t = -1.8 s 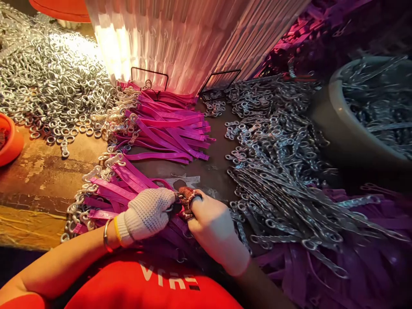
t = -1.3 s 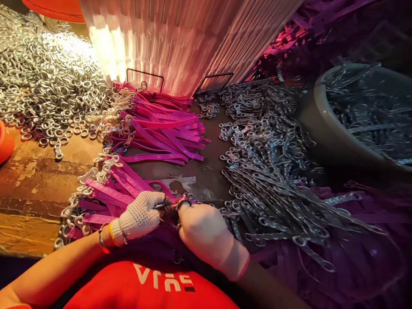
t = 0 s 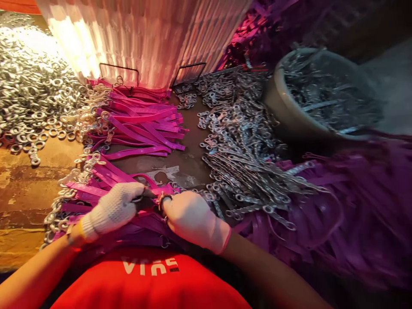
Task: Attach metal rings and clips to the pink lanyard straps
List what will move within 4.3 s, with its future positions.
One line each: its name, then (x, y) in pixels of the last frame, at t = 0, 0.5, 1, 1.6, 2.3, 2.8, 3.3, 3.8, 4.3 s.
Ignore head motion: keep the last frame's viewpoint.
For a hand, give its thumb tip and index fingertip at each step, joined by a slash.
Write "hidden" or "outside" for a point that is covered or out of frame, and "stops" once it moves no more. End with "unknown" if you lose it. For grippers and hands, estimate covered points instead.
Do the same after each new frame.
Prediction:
handful of metal rings: hidden (96, 212) (150, 201) (148, 211) (142, 219) (137, 227) hidden hidden hidden
pink lanyard strap: (135, 152) (135, 152) (135, 152) (135, 152) (135, 152) (135, 152) (135, 152) (135, 152) (122, 157)
silver strip with clip: hidden hidden (218, 177) (173, 189) (194, 213) hidden hidden (172, 171) (171, 175)
left hand: (142, 199)/(147, 203) (124, 183)/(130, 179) (158, 178)/(173, 180) (164, 181)/(173, 190) (151, 187)/(151, 187) (160, 203)/(159, 211) (162, 193)/(155, 215) (161, 163)/(160, 169) (167, 159)/(167, 156)
right hand: (168, 207)/(170, 209) (224, 203)/(218, 196) (221, 190)/(220, 195) (166, 192)/(158, 181) (176, 188)/(171, 178) (164, 207)/(152, 200) (170, 210)/(164, 204) (179, 169)/(175, 170) (184, 186)/(169, 172)

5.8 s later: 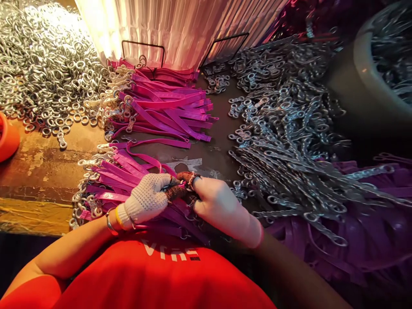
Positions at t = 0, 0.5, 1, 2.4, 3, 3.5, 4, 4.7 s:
handful of metal rings: hidden hidden (127, 198) (160, 208) (164, 192) hidden hidden hidden
pink lanyard strap: (148, 160) (148, 159) (162, 168) hidden hidden hidden hidden hidden
pink lanyard strap: (158, 142) (158, 142) (158, 142) (158, 142) (158, 142) (158, 142) (149, 147) (135, 157)
silver strip with clip: (182, 185) (180, 186) (214, 186) hidden hidden hidden hidden hidden
silver strip with clip: hidden hidden hidden (186, 181) (193, 166) (185, 155) (194, 162) hidden
left hand: (186, 188)/(179, 196) (172, 189)/(173, 196) (146, 178)/(150, 161) (182, 182)/(176, 196) (176, 161)/(180, 172) (179, 155)/(185, 153) unknown
right hand: (196, 194)/(189, 196) (190, 189)/(189, 196) (231, 171)/(227, 170) (185, 185)/(178, 175) (193, 170)/(188, 172) (188, 158)/(187, 160) (204, 164)/(195, 159) (195, 188)/(188, 188)

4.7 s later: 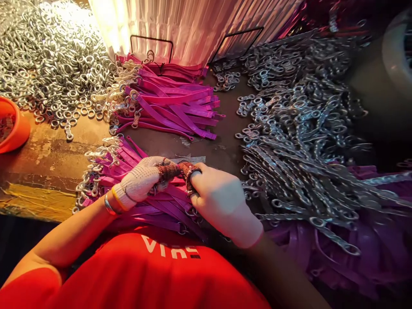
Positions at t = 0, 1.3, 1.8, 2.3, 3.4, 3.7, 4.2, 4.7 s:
handful of metal rings: hidden hidden (162, 194) (172, 214) (155, 206) (158, 204) (173, 191) hidden
pink lanyard strap: (138, 150) (162, 162) hidden hidden hidden hidden hidden hidden
silver strip with clip: hidden hidden (260, 146) (184, 179) (190, 178) (185, 179) (194, 172) (201, 165)
left hand: (183, 168)/(174, 179) (119, 161)/(124, 158) (175, 178)/(189, 173) (195, 200)/(194, 196) (179, 180)/(175, 193) (181, 180)/(175, 188) (199, 172)/(194, 179) (190, 143)/(191, 146)
right hand: (196, 184)/(189, 184) (222, 187)/(219, 185) (262, 155)/(253, 152) (178, 190)/(167, 178) (180, 186)/(174, 177) (189, 191)/(177, 180) (201, 189)/(195, 190) (216, 181)/(205, 165)

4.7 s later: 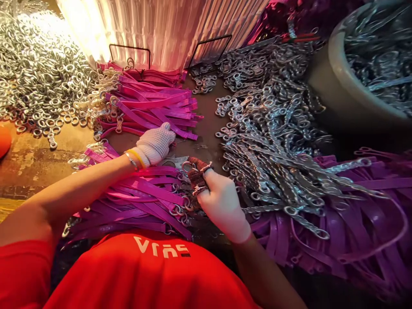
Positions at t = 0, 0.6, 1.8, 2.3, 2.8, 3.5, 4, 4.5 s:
pink lanyard strap: (131, 130) (145, 167) (141, 167) hidden hidden hidden hidden hidden
silver strip with clip: (183, 167) (171, 184) (205, 180) hidden hidden hidden hidden hidden
silver strip with clip: hidden hidden hidden (211, 180) (169, 183) (188, 168) (177, 175) (181, 172)
left hand: (171, 146)/(171, 149) (167, 188)/(166, 190) unknown
right hand: (196, 180)/(186, 166) (178, 190)/(174, 188) (239, 177)/(236, 172) (212, 166)/(206, 156) (171, 192)/(161, 189) (196, 177)/(188, 171) (187, 186)/(174, 179) (189, 183)/(177, 168)

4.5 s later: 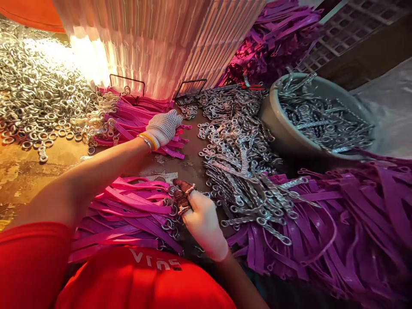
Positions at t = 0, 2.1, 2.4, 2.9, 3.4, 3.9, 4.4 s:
handful of metal rings: hidden hidden (150, 214) (147, 228) (139, 228) (130, 229) hidden
pink lanyard strap: (138, 112) (134, 181) hidden hidden hidden hidden hidden
silver strip with clip: (174, 187) (190, 198) hidden hidden hidden hidden hidden
silver strip with clip: hidden hidden hidden (178, 203) (159, 207) (162, 201) hidden
right hand: (181, 198)/(170, 184) (200, 205)/(196, 198) (222, 166)/(220, 166) (178, 196)/(170, 186) (163, 212)/(156, 203) (162, 194)/(160, 187) (156, 217)/(138, 194)

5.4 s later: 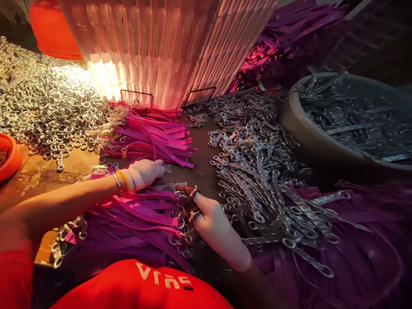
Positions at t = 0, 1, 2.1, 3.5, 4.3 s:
pink lanyard strap: hidden (137, 180) (143, 189) hidden hidden
silver strip with clip: (180, 189) (171, 214) (198, 210) hidden hidden
left hand: (163, 174)/(162, 177) (160, 219)/(160, 225) (104, 196)/(109, 189) (176, 241)/(169, 243) (187, 170)/(185, 169)
right hand: (191, 209)/(172, 190) (184, 226)/(177, 225) (209, 221)/(207, 214) (180, 239)/(188, 253) (206, 214)/(195, 196)

